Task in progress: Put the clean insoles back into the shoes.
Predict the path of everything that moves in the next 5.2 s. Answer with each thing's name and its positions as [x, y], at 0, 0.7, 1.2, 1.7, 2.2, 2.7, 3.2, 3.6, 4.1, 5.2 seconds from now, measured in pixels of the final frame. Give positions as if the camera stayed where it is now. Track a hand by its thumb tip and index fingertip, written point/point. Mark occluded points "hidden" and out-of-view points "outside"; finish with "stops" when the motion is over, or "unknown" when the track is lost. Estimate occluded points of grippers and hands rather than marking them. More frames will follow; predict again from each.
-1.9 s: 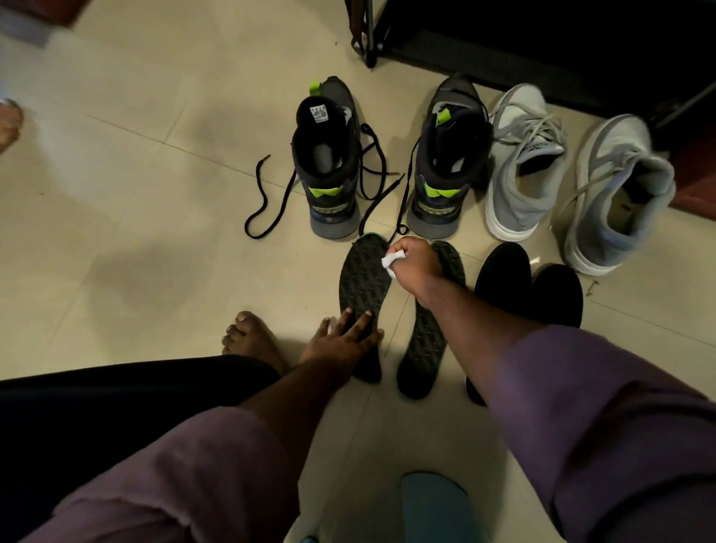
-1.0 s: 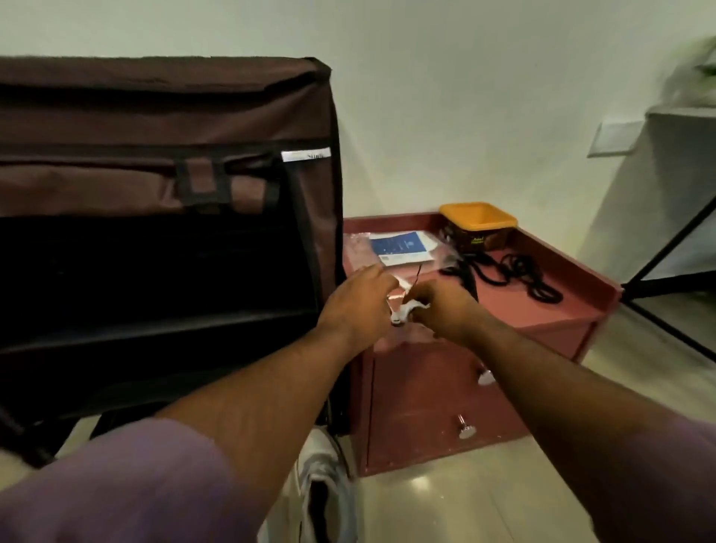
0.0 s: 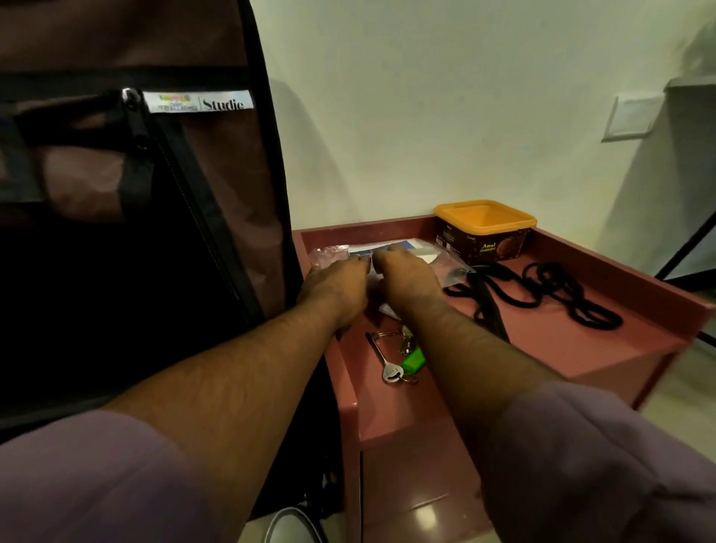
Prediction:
white wet wipe: [388, 282] [370, 285] [370, 285] hidden hidden hidden hidden hidden hidden hidden
white and grey sneaker: [291, 528] [291, 528] [291, 528] [291, 528] [291, 528] [291, 528] [291, 528] [291, 528] outside outside
left hand: [372, 281]/[376, 270] [361, 499]/[334, 390] outside outside outside outside outside outside outside outside
right hand: [378, 292]/[375, 274] [379, 363]/[362, 341] outside outside outside outside outside outside outside outside

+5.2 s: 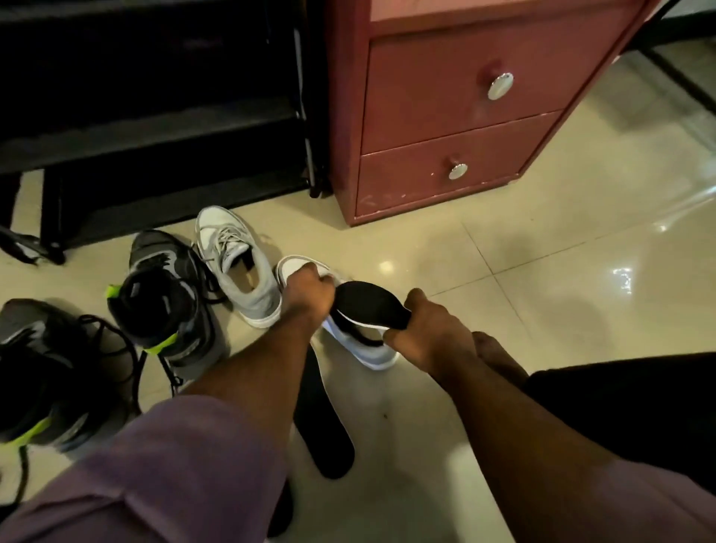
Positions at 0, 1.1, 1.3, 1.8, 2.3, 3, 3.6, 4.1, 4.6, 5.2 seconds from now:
plain black insole: [378, 311] [338, 305] [354, 319] [337, 304] [350, 316] [353, 311] [353, 302] [347, 294] [340, 307] [348, 302]
white and grey sneaker: [339, 316] [326, 298] [334, 304] [328, 303] [332, 308] [339, 296] stops
left hand: [323, 275]/[316, 277] [325, 276]/[316, 291] [329, 278]/[323, 283] [331, 277]/[323, 285] [333, 275]/[325, 279] [331, 319]/[334, 287] [351, 318]/[339, 295] [336, 313]/[323, 282] [320, 308]/[313, 273] [299, 298]/[302, 295]
right hand: [387, 329]/[404, 310] [335, 311]/[341, 300] [353, 365]/[377, 300] [345, 311]/[352, 310] [366, 307]/[352, 296] [386, 322]/[385, 312] [380, 316]/[388, 295] [360, 310]/[396, 266] [361, 298]/[359, 285] [376, 281]/[372, 274]

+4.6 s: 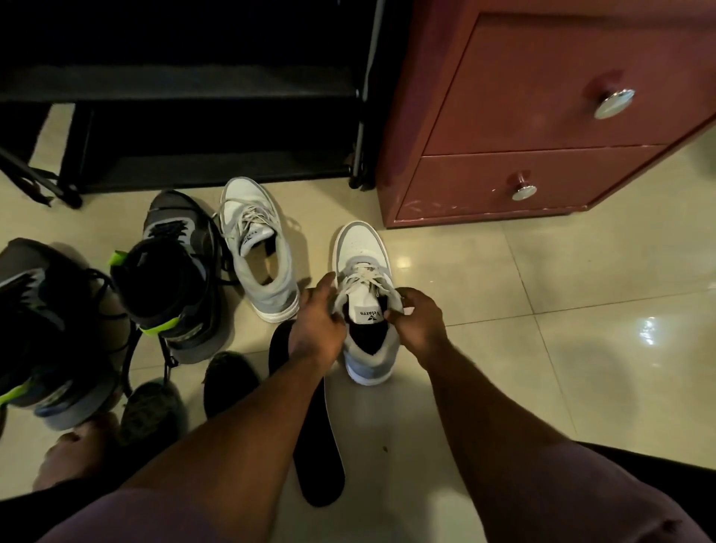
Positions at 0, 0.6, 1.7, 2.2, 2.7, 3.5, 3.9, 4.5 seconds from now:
plain black insole: [368, 336] [384, 323] stops
plain black insole: [314, 425] [314, 425] [336, 351] [314, 319] [283, 391] [323, 389] [311, 375] [300, 341]
white and grey sneaker: [365, 302] [364, 301] [379, 285] stops
white and grey sneaker: [258, 249] [258, 249] [258, 249] [266, 280] [282, 351] [287, 334] [290, 344] [284, 338]
left hand: [338, 314]/[338, 273] [318, 297]/[322, 295] [263, 339]/[255, 303] [290, 340]/[285, 328] [247, 275]/[275, 287] [287, 318]/[284, 295] [283, 319]/[280, 303] [281, 312]/[278, 312]
right hand: [386, 312]/[386, 297] [405, 296]/[403, 287] [321, 387]/[353, 332] [310, 343]/[313, 317] [261, 440]/[295, 379] [342, 401]/[357, 402] [331, 386]/[343, 380] [292, 342]/[301, 341]

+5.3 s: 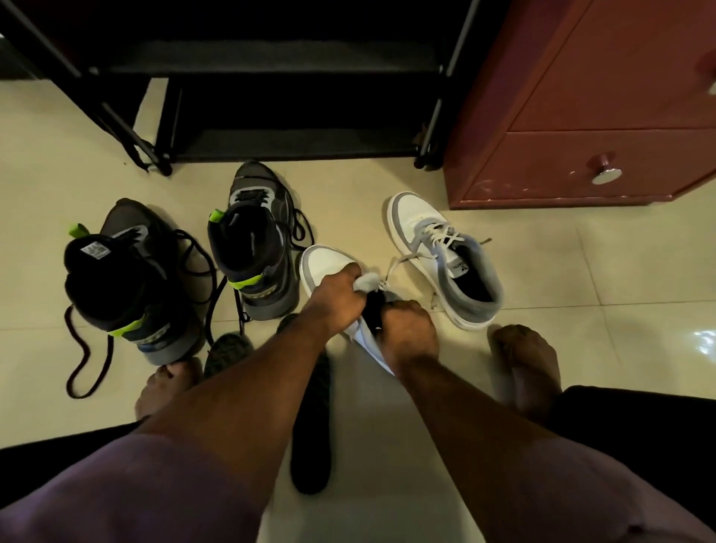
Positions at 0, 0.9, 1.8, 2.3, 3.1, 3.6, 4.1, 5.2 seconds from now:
plain black insole: [375, 309] [387, 325] [388, 314] [373, 271] [358, 268] stops
patterned insole with teal underside: [311, 414] [311, 414] [311, 414] [311, 414] [308, 371] [270, 313] [284, 278] [365, 330]
white and grey sneaker: [356, 305] [366, 306] [380, 292] [369, 260] [351, 252] stops
black high-top shoe with neon green tabs: [255, 241] [255, 241] [255, 241] [255, 241] [255, 241] [255, 241] [271, 274] [289, 302]
left hand: [359, 292]/[364, 286] [368, 353]/[374, 320] [371, 339]/[356, 300] [320, 328]/[308, 305] [279, 330]/[278, 348] [201, 270]/[219, 274] [284, 310]/[282, 299] [261, 272]/[270, 279]
right hand: [376, 316]/[382, 324] [428, 339]/[420, 331] [406, 327]/[416, 313] [405, 275]/[411, 292] [313, 395]/[306, 344] [275, 334]/[294, 332] [301, 298]/[308, 292] [296, 312]/[295, 292]

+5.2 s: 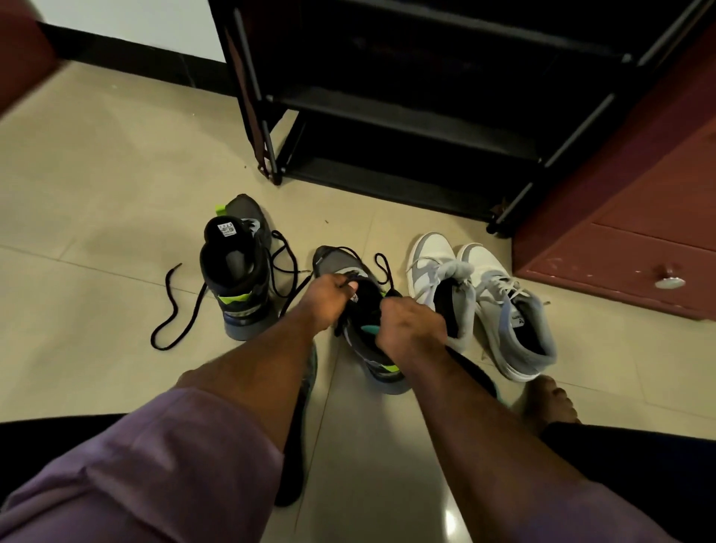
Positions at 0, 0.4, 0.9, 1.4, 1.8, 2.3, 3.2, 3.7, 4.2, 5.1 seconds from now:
patterned insole with teal underside: [447, 354] [449, 342] [395, 326] hidden hidden hidden hidden hidden hidden hidden
left hand: [353, 283]/[358, 291] [377, 288]/[361, 287] [361, 294]/[355, 304] [355, 286]/[357, 291] [350, 292]/[353, 300] [357, 285]/[358, 288] [352, 287]/[359, 285] [344, 288]/[352, 287] [348, 288]/[351, 290] [350, 281]/[350, 291]
right hand: [386, 323]/[386, 307] [385, 299]/[383, 298] [407, 346]/[417, 318] [382, 315]/[382, 306] [364, 307]/[366, 302] [403, 313]/[407, 304] [374, 328]/[375, 319] unknown

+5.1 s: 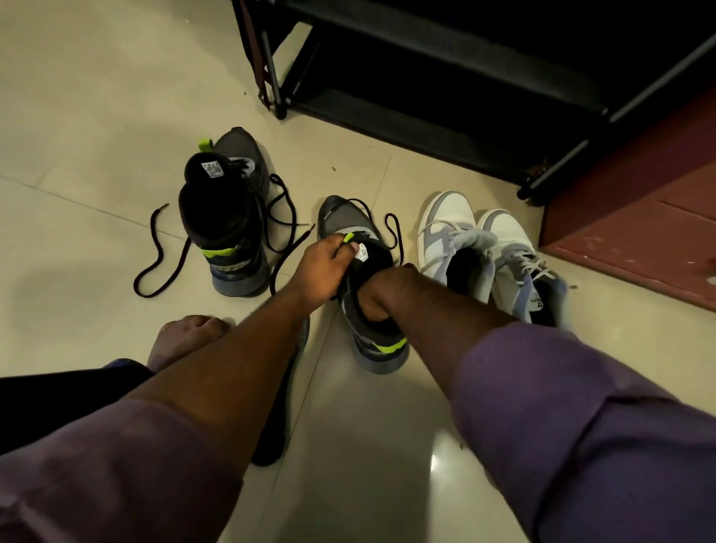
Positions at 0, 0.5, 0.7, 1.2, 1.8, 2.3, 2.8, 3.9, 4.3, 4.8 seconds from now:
patterned insole with teal underside: [281, 403] [281, 403] [265, 399] [287, 391] [268, 336] [241, 307] [270, 427] [331, 401] [261, 422] [261, 421]
black high-top shoe with neon green tabs: [225, 213] [225, 213] [225, 213] [225, 213] [225, 213] [229, 239] [271, 365] [276, 345] [284, 349] [284, 351]
left hand: [352, 245]/[352, 256] [330, 259]/[331, 257] [287, 334]/[281, 317] [290, 347]/[288, 339] [150, 221]/[158, 222] [251, 277]/[247, 261] [251, 345]/[231, 333] [277, 307]/[260, 322] [271, 309]/[257, 325] [269, 311]/[260, 329]
right hand: [368, 307]/[369, 303] [345, 333]/[368, 297] [355, 335]/[362, 274] [310, 348]/[326, 328] [297, 348]/[319, 351] [281, 306]/[298, 310] [328, 363]/[343, 365] [288, 350]/[290, 345] [277, 309]/[278, 308] [310, 385]/[322, 362]

